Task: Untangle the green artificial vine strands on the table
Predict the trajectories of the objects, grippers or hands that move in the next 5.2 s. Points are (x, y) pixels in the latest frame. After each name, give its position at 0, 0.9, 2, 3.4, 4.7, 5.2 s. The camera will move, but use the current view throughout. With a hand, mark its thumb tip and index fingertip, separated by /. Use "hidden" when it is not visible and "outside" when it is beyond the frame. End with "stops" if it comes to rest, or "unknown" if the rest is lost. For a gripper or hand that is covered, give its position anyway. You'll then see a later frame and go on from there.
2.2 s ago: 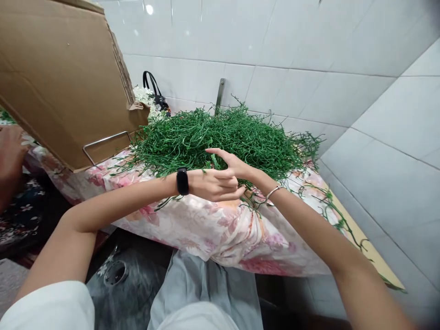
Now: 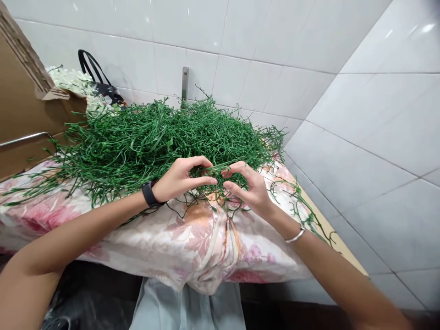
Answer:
bunch of green artificial vines: (201, 176) (200, 182) (200, 189) (202, 193) (192, 189) (198, 179)
green artificial vine strand: (232, 171) (239, 173) (231, 185) (240, 183) hidden hidden
left hand: (217, 183)/(212, 173) (216, 184)/(213, 178) (217, 185)/(215, 186) (220, 189)/(221, 190) (210, 178)/(211, 185) (205, 181)/(212, 168)
right hand: (226, 182)/(227, 177) (226, 182)/(226, 180) (221, 184)/(220, 185) (234, 185)/(233, 173) unknown

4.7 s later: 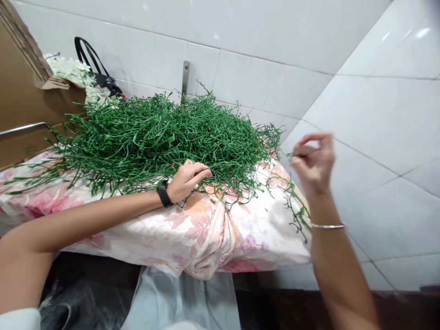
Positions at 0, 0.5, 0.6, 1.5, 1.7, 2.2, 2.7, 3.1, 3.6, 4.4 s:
bunch of green artificial vines: (195, 182) (200, 173) (201, 170) (202, 176) (201, 176) (202, 178) (203, 188) (204, 189) (200, 184) (202, 183)
green artificial vine strand: hidden hidden hidden (227, 166) (232, 165) (237, 168) (238, 183) (239, 177) (236, 175) (232, 165)
left hand: (212, 172)/(213, 179) (207, 175)/(214, 163) (208, 174)/(214, 159) (218, 182)/(214, 171) (219, 180)/(215, 174) (218, 180)/(217, 181) (219, 181)/(210, 190) (218, 181)/(209, 189) (216, 174)/(211, 184) (216, 174)/(211, 183)

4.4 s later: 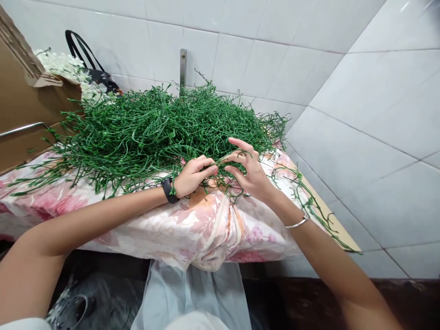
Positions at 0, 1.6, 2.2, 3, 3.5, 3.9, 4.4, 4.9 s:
bunch of green artificial vines: (204, 177) (204, 181) (207, 164) (207, 169) (203, 166) (204, 168) (203, 170) (204, 172)
green artificial vine strand: (235, 157) (347, 129) hidden hidden hidden hidden hidden hidden
green artificial vine strand: hidden hidden hidden (232, 159) (235, 149) (235, 151) (238, 161) (241, 168)
left hand: (219, 167)/(214, 176) (222, 173)/(216, 183) (217, 165)/(223, 153) (219, 176)/(225, 159) (216, 169)/(215, 167) (220, 172)/(219, 171) stops
right hand: (228, 166)/(225, 147) (306, 134)/(316, 135) (243, 157)/(247, 139) (224, 176)/(229, 155) (236, 169)/(247, 150) (231, 172)/(237, 155) (227, 179)/(228, 159) (225, 178)/(221, 166)

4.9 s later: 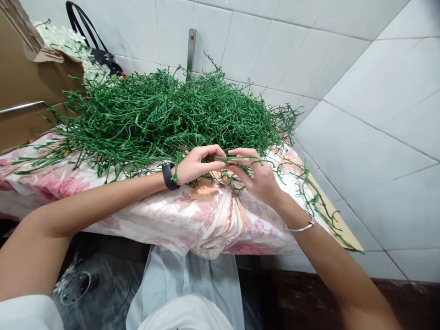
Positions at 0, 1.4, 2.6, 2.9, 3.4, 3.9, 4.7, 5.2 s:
bunch of green artificial vines: (210, 161) (212, 172) (213, 155) (213, 154) (214, 163) stops
left hand: (227, 165)/(225, 164) (231, 171)/(223, 178) (216, 162)/(222, 150) (224, 160)/(223, 148) (229, 170)/(228, 157) (230, 175)/(228, 161) (232, 170)/(228, 161) (232, 170)/(227, 162)
right hand: (231, 169)/(228, 156) (242, 163)/(248, 153) (270, 145)/(275, 130) (261, 150)/(264, 133) (236, 169)/(239, 154) (235, 172)/(237, 159) (235, 170)/(236, 162) (235, 169)/(232, 166)

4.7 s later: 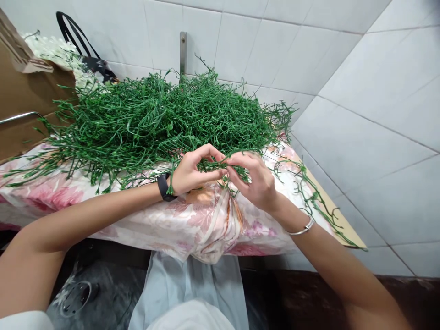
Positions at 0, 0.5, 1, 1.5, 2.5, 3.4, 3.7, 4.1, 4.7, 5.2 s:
bunch of green artificial vines: (207, 166) (207, 167) (206, 168) (208, 170) (209, 171) (209, 161) (205, 157) (210, 163) (207, 158) (200, 167)
green artificial vine strand: (235, 158) (242, 154) (238, 154) (239, 156) (238, 164) (265, 156) hidden hidden hidden hidden
left hand: (225, 172)/(221, 163) (225, 171)/(220, 164) (224, 172)/(218, 166) (225, 170)/(225, 168) (227, 174)/(218, 176) (223, 160)/(223, 163) (222, 158)/(216, 156) (228, 171)/(218, 168) (220, 153)/(216, 162) (218, 152)/(208, 164)
right hand: (229, 171)/(228, 163) (229, 171)/(225, 167) (230, 172)/(225, 168) (234, 170)/(224, 164) (235, 167)/(236, 157) (249, 151)/(254, 140) (240, 160)/(238, 151) (220, 173)/(224, 162) (227, 169)/(226, 156) (224, 172)/(228, 155)

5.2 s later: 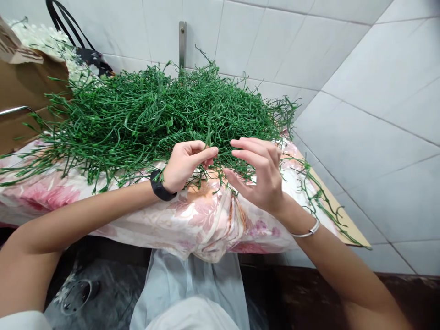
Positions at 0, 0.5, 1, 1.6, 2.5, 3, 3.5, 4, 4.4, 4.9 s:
bunch of green artificial vines: (202, 165) (209, 164) (204, 172) (206, 176) hidden hidden hidden hidden hidden hidden
green artificial vine strand: hidden (218, 151) (218, 154) (227, 150) (282, 137) hidden hidden hidden hidden hidden
green artificial vine strand: hidden hidden hidden hidden (207, 151) (213, 131) outside outside outside (395, 7)
left hand: (221, 150)/(211, 163) (227, 165)/(221, 171) (225, 168)/(221, 178) (228, 179)/(222, 184) (223, 153)/(221, 157) (213, 143)/(225, 132) outside outside (224, 57)/(222, 31) (178, 116)/(222, 142)
right hand: (228, 171)/(233, 152) (229, 170)/(220, 146) (227, 174)/(219, 147) (234, 174)/(230, 142) (284, 129)/(294, 107) (254, 147)/(268, 111) (253, 142)/(268, 103) (223, 33)/(225, 55) outside outside

